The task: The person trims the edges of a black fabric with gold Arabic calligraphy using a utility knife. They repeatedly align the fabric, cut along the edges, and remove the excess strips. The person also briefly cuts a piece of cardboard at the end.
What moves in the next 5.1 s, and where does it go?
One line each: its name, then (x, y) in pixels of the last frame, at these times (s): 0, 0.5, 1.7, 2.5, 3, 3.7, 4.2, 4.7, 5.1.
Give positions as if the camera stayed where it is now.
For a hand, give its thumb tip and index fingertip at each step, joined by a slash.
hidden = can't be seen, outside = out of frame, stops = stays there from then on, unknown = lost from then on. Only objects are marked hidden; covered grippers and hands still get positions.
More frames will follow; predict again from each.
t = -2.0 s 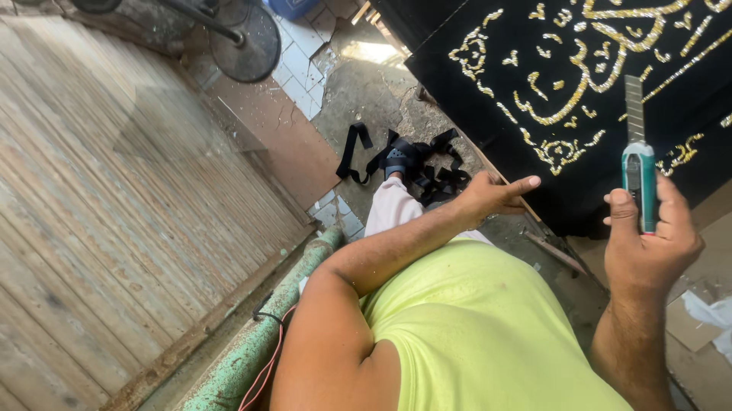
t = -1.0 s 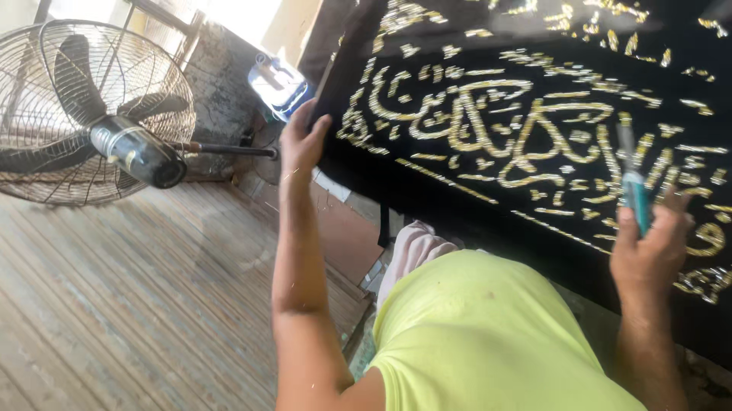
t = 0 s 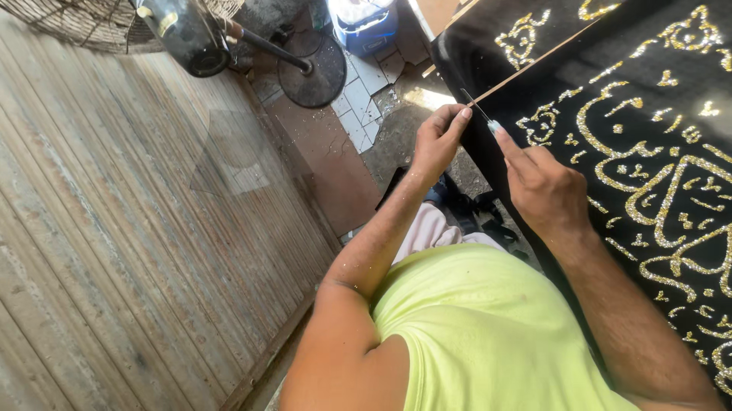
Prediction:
teal utility knife: (494, 128) (497, 137) (499, 138) (484, 124) (530, 197) outside outside outside outside
black panel with gold calligraphy: (669, 194) (679, 196) (675, 190) (669, 196) (664, 226) stops
black fabric strip: hidden hidden hidden hidden (476, 156) (443, 214) (503, 286) (531, 341) (531, 341)
left hand: (468, 112)/(472, 113) (474, 113)/(474, 111) (472, 114)/(471, 114) (466, 111)/(462, 111) (437, 111)/(434, 115) (299, 50)/(302, 55) (572, 307)/(542, 275) outside/(600, 405) outside
right hand: (512, 162)/(501, 132) (515, 171)/(495, 144) (515, 176)/(498, 145) (503, 166)/(489, 136) (551, 235)/(533, 205) outside outside outside outside

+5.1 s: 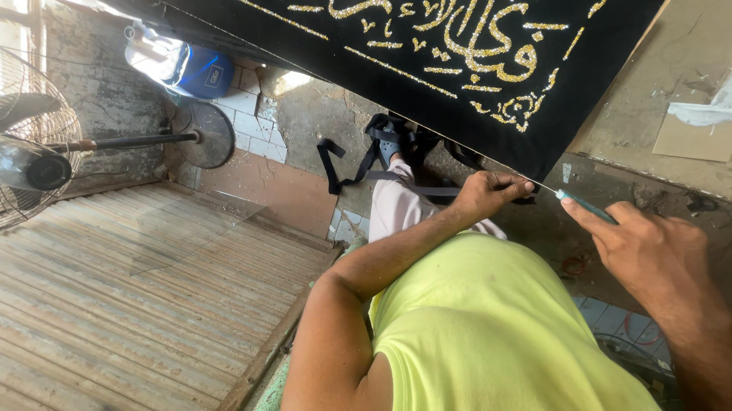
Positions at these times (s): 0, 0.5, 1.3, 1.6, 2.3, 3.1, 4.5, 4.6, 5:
teal utility knife: (570, 199) (625, 225) (604, 123) (595, 139) (661, 186) (288, 93) (257, 76) (253, 83) (277, 96)
black panel with gold calligraphy: (412, 21) (412, 21) outside outside (432, 8) outside stops
left hand: (528, 188)/(527, 186) (491, 182)/(482, 162) (422, 92)/(428, 102) (446, 110)/(417, 104) (317, 86)/(312, 81) (288, 92)/(295, 95) (285, 99)/(285, 92) (289, 98)/(291, 94) (290, 98)/(292, 96)
right hand: (597, 224)/(569, 204) (649, 245)/(631, 218) (547, 146)/(563, 150) (553, 157)/(565, 157) (616, 181)/(630, 184) (311, 112)/(289, 85) (285, 93)/(259, 79) (282, 98)/(253, 83) (303, 109)/(279, 99)

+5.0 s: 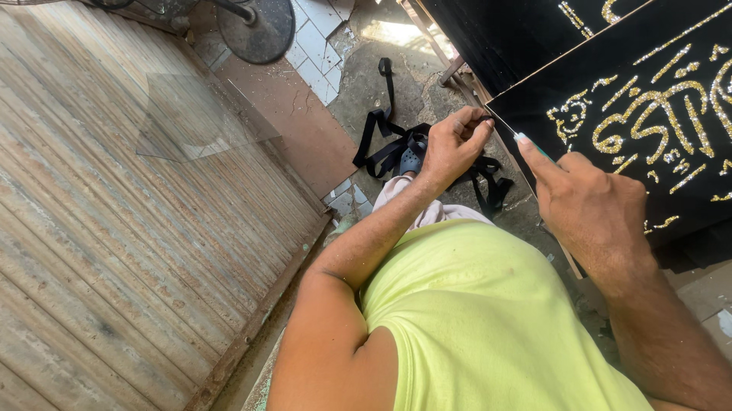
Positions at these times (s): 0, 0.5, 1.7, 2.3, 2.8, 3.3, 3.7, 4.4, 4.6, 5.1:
teal utility knife: (522, 139) (509, 127) (576, 155) outside outside outside outside outside stops
black panel with gold calligraphy: (681, 120) (681, 120) (681, 120) (693, 136) (663, 148) (672, 157) (649, 140) (633, 113) (672, 114) (666, 112)
left hand: (489, 123)/(486, 119) (485, 128)/(482, 120) (486, 140)/(480, 119) (493, 103)/(492, 98) (525, 212)/(515, 206) (534, 224)/(491, 174) (516, 125)/(495, 117) (484, 111)/(491, 105) (496, 148)/(493, 133) (374, 151)/(370, 131)
right hand: (540, 175)/(523, 146) (534, 161)/(516, 134) (598, 198)/(601, 164) outside outside outside outside outside outside outside

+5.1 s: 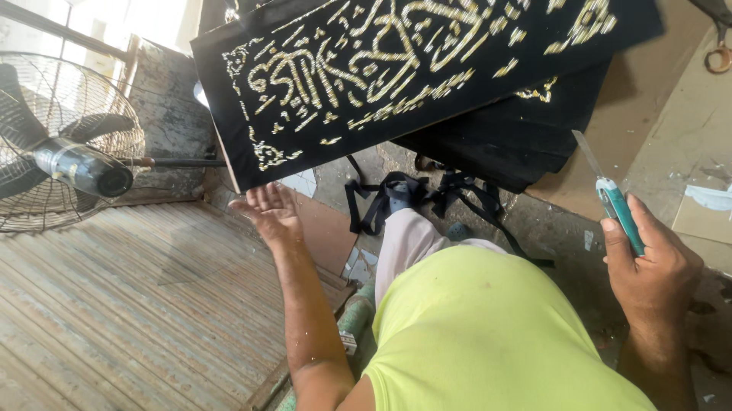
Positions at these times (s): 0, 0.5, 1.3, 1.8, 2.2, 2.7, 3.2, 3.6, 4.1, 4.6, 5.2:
teal utility knife: (612, 200) (638, 169) (647, 160) (638, 93) (583, 117) (605, 159) (410, 102) (251, 56) (201, 65) (242, 76) (295, 89)
black panel with gold calligraphy: (412, 63) (434, 37) outside outside outside hidden hidden hidden hidden hidden hidden
black panel with gold calligraphy: (515, 120) (515, 120) (515, 120) (478, 6) (467, 21) (463, 60) (430, 40) (384, 22) (383, 15) (396, 27) (440, 35)
left hand: (248, 196)/(261, 187) (375, 114)/(375, 107) outside (484, 81)/(476, 33) (467, 91)/(459, 46) (449, 99)/(436, 57) (240, 75)/(229, 67) (230, 73)/(234, 68) (222, 69)/(233, 69) (216, 72)/(220, 73) (208, 93)/(216, 94)
right hand: (609, 221)/(632, 198) (630, 191)/(653, 175) (624, 179)/(652, 167) (626, 118)/(644, 115) (581, 137)/(599, 137) (588, 180)/(604, 187) (532, 111)/(541, 106) (261, 68)/(255, 46) (222, 76)/(199, 63) (225, 77)/(208, 68) (318, 101)/(300, 92)

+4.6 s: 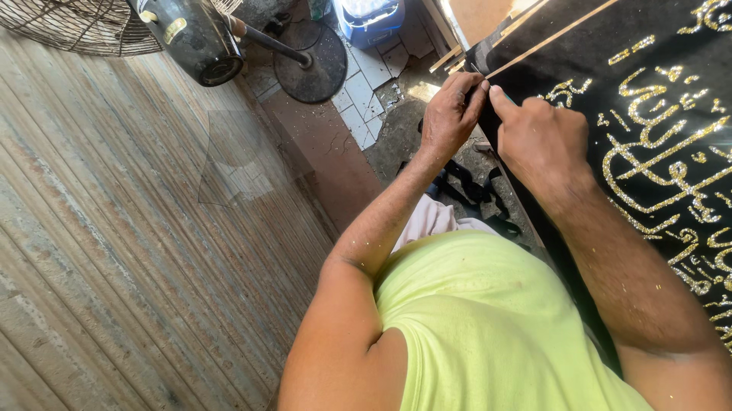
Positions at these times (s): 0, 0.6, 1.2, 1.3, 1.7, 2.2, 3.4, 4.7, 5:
teal utility knife: (547, 157) (588, 218) (671, 382) (681, 410) outside outside outside outside outside
black panel with gold calligraphy: (681, 183) (695, 212) (695, 212) (695, 212) (695, 212) (707, 247) (708, 200) (658, 213) (720, 201)
black fabric strip: hidden (508, 157) (507, 239) (498, 248) (589, 292) hidden hidden hidden hidden
left hand: (486, 86)/(481, 82) (449, 94)/(448, 95) (352, 95)/(352, 92) (334, 105)/(330, 98) (618, 248)/(554, 198) (651, 273)/(637, 210) (619, 306)/(607, 279) (606, 276)/(587, 236) (671, 274)/(661, 231)
right hand: (512, 124)/(496, 90) (611, 262)/(595, 231) outside/(681, 398) outside outside outside outside outside outside

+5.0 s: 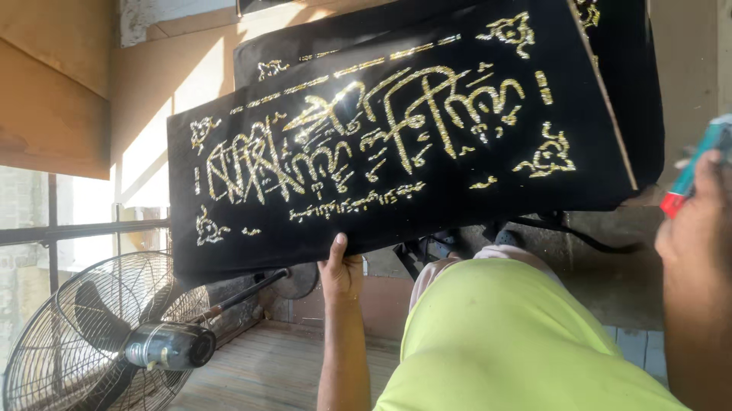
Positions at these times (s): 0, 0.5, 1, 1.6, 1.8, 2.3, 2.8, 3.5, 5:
teal utility knife: (709, 146) (564, 183) (440, 184) (231, 232) (233, 233) (229, 228) (311, 219) (517, 222) hidden
black panel with gold calligraphy: (383, 137) (424, 136) (433, 98) (432, 81) (432, 81) (432, 81) (432, 81) (432, 81) outside
black fabric strip: hidden hidden hidden hidden hidden hidden (302, 220) (369, 257) hidden
left hand: (345, 237)/(330, 218) (382, 219)/(382, 213) (275, 221)/(277, 219) (248, 218)/(253, 213) (248, 217)/(254, 212) (250, 218)/(253, 216) (245, 232)/(250, 231) (204, 314)/(208, 314) outside
right hand: (704, 165)/(682, 166) (564, 204)/(576, 201) (444, 207)/(454, 203) (254, 235)/(228, 230) (258, 235)/(234, 233) (256, 228)/(237, 225) (332, 224)/(313, 219) (568, 233)/(530, 225) (708, 222)/(728, 214)

